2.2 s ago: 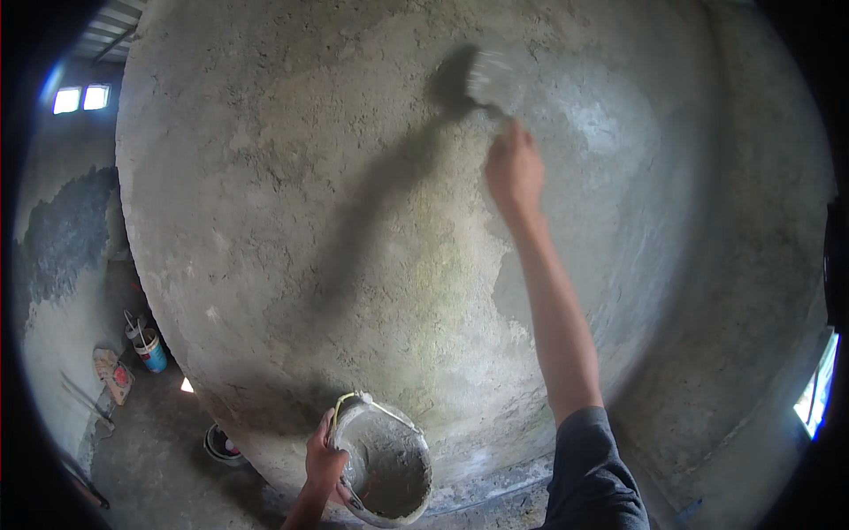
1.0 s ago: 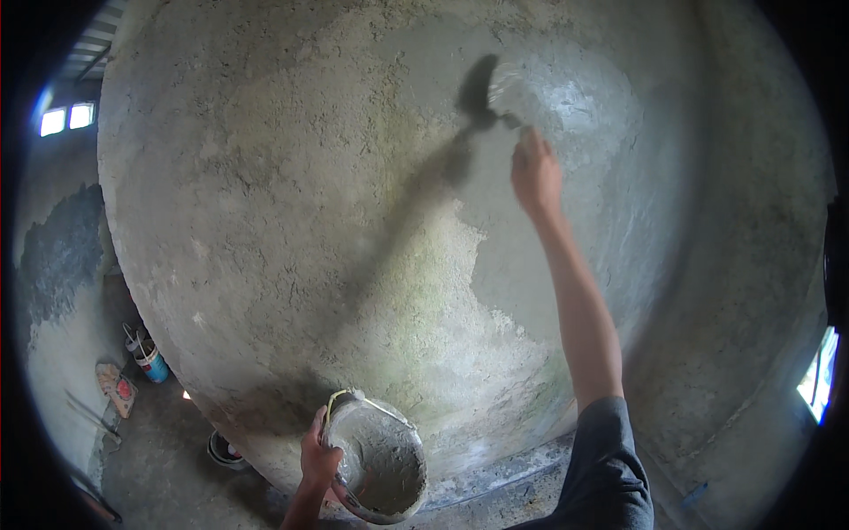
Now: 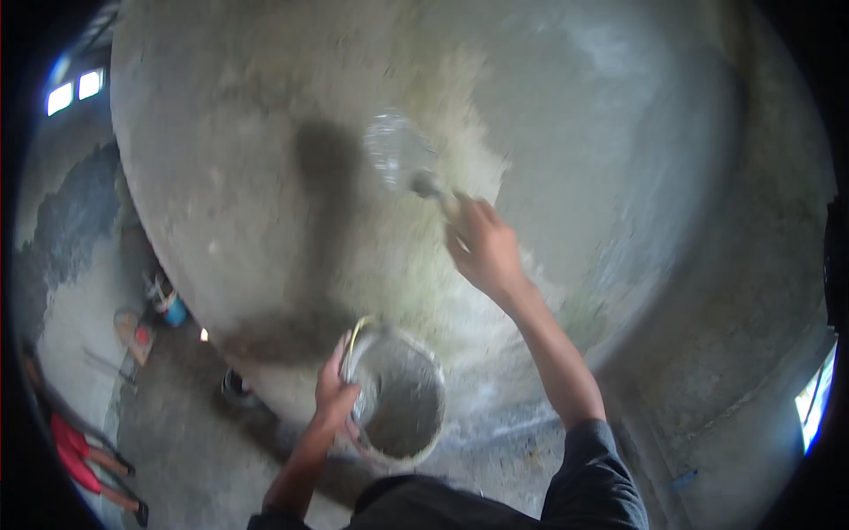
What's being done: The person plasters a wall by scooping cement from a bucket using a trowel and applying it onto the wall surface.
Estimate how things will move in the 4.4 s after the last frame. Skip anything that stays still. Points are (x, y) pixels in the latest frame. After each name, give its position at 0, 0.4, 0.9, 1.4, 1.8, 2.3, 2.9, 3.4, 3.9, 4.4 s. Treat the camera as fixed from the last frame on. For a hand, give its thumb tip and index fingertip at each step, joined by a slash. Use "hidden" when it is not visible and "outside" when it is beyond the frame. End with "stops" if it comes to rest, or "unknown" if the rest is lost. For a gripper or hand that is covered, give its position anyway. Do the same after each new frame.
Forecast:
cement bucket with yellow handle: (393, 395) (379, 390) (380, 389) (378, 393) (377, 387) (371, 362) (373, 370) (353, 363) (334, 374) (340, 371)
pointed plastering trowel: (414, 170) (444, 392) (415, 391) (405, 397) (380, 410) (438, 426) (458, 402) (532, 112) (508, 42) (498, 33)
left hand: (354, 382)/(348, 335) (350, 373)/(354, 317) (357, 369)/(373, 319) (362, 374)/(382, 324) (357, 375)/(373, 322) (336, 349)/(330, 296) (337, 359)/(330, 316) (326, 357)/(310, 318) (309, 371)/(292, 331) (310, 371)/(292, 334)
right hand: (454, 229)/(460, 194) (483, 414)/(488, 413) (449, 403)/(444, 392) (429, 406)/(420, 392) (411, 421)/(407, 408) (449, 454)/(458, 439) (471, 438)/(470, 442) (545, 167)/(539, 169) (519, 84)/(533, 68) (511, 71)/(523, 55)

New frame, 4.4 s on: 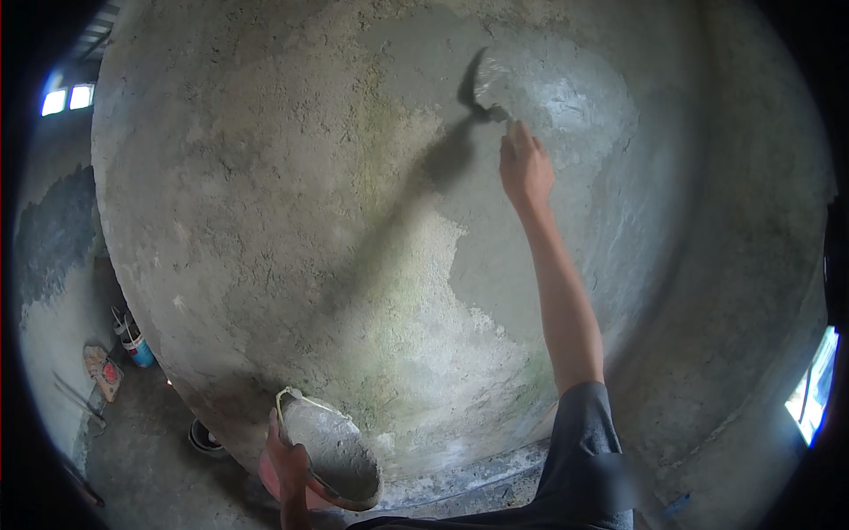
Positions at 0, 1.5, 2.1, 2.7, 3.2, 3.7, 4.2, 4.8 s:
pointed plastering trowel: (496, 98) (545, 99) (534, 99) (513, 95) (432, 98) (399, 116) (376, 112) (411, 350)
right hand: (508, 140)/(520, 123) (546, 137)/(561, 120) (531, 134)/(546, 118) (509, 134)/(526, 111) (463, 145)/(469, 115) (434, 165)/(433, 130) (420, 151)/(417, 119) (431, 396)/(440, 373)

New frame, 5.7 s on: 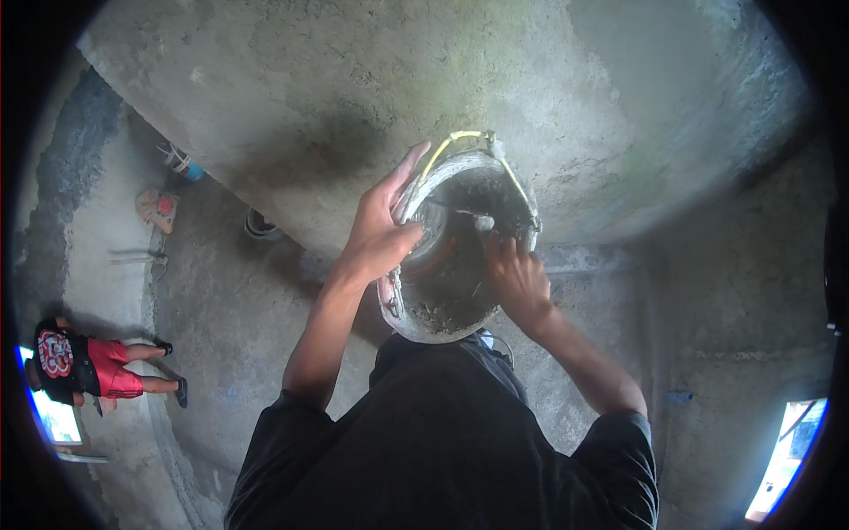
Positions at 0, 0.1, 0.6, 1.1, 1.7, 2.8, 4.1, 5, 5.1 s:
cement bucket with yellow handle: (454, 246) (457, 244) (462, 260) (463, 259) (454, 260) (453, 254) (414, 188) (393, 209) (396, 208)
pointed plastering trowel: (478, 219) (474, 230) (477, 219) (467, 227) (480, 269) (430, 278) (534, 188) outside hidden
left hand: (410, 225)/(426, 146) (413, 227)/(431, 146) (416, 233)/(445, 155) (419, 233)/(447, 160) (429, 230)/(456, 161) (434, 243)/(460, 174) (365, 180)/(344, 125) (350, 198)/(329, 157) (350, 198)/(331, 157)
right hand: (499, 264)/(497, 230) (495, 272)/(495, 243) (496, 261)/(496, 239) (509, 251)/(507, 242) (515, 297)/(521, 283) (455, 294)/(453, 281) (543, 243)/(539, 221) outside outside

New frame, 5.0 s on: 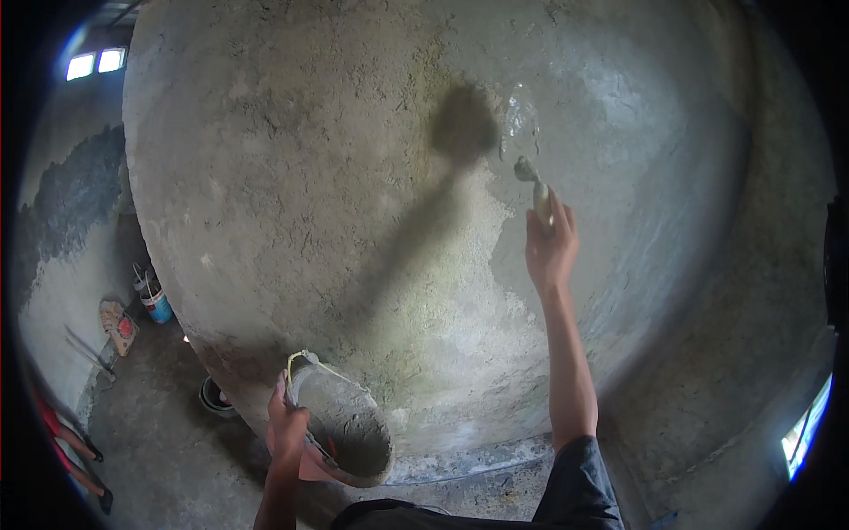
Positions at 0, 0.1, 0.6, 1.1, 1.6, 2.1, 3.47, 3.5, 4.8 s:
cement bucket with yellow handle: (338, 424) (340, 424) (338, 426) (336, 426) (337, 426) (338, 426) (332, 428) (332, 427) (356, 413)
pointed plastering trowel: (524, 148) (519, 138) (523, 132) (520, 137) (520, 145) (508, 154) (506, 160) (496, 157) (454, 396)
left hand: (302, 410)/(288, 370) (303, 410)/(290, 371) (304, 412)/(296, 374) (304, 412)/(296, 374) (306, 412)/(297, 375) (305, 411)/(298, 374) (306, 413)/(298, 375) (306, 412)/(297, 374) (326, 395)/(332, 345)
right hand: (533, 214)/(548, 189) (530, 199)/(544, 172) (530, 191)/(542, 161) (531, 198)/(541, 168) (527, 205)/(540, 176) (522, 217)/(533, 185) (513, 221)/(533, 194) (499, 218)/(518, 189) (472, 444)/(476, 430)

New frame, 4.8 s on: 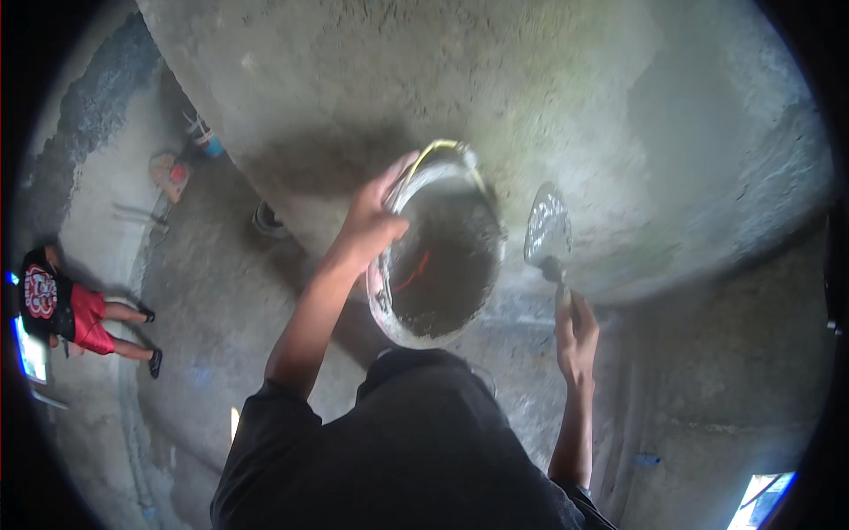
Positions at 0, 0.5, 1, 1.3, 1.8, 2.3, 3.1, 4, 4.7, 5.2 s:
cement bucket with yellow handle: (435, 252) (449, 276) (453, 279) (447, 281) (458, 280) (464, 273) (455, 283) stops
pointed plastering trowel: (550, 249) (452, 304) (468, 289) (435, 296) (484, 266) (458, 246) (433, 290) (445, 283) (452, 295) (445, 298)
left hand: (401, 224)/(416, 159) (417, 241)/(452, 186) (412, 255)/(458, 188) (416, 247)/(453, 186) (408, 255)/(437, 182) (419, 256)/(448, 186) (396, 253)/(424, 186) (411, 261)/(455, 197) (409, 262)/(448, 198) (406, 261)/(447, 197)
right hand: (556, 314)/(563, 297) (501, 340)/(500, 321) (504, 305)/(506, 299) (470, 305)/(474, 297) (485, 300)/(489, 296) (440, 284)/(448, 276) (472, 322)/(463, 302) (472, 322)/(465, 292) (474, 334)/(469, 302) (472, 337)/(465, 309)

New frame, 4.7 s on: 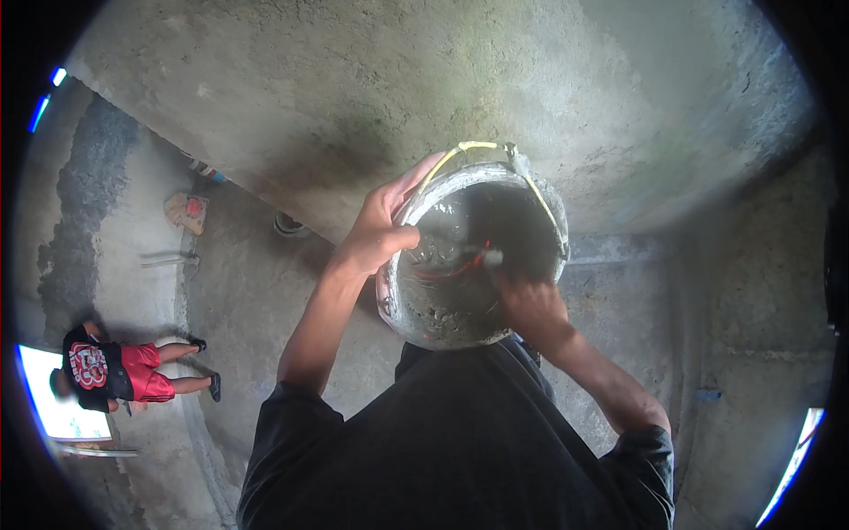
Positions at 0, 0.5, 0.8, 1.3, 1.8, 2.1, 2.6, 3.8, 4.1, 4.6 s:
pointed plastering trowel: (480, 257) (474, 261) (474, 259) (462, 267) (478, 268) (493, 216) (492, 219) (475, 284) (498, 232) (482, 235)
right hand: (512, 294)/(500, 261) (510, 298)/(497, 269) (505, 293)/(493, 263) (502, 293)/(485, 265) (514, 304)/(505, 275) (515, 273)/(509, 238) (517, 275)/(509, 244) (502, 314)/(501, 292) (512, 283)/(512, 260) (529, 272)/(527, 257)

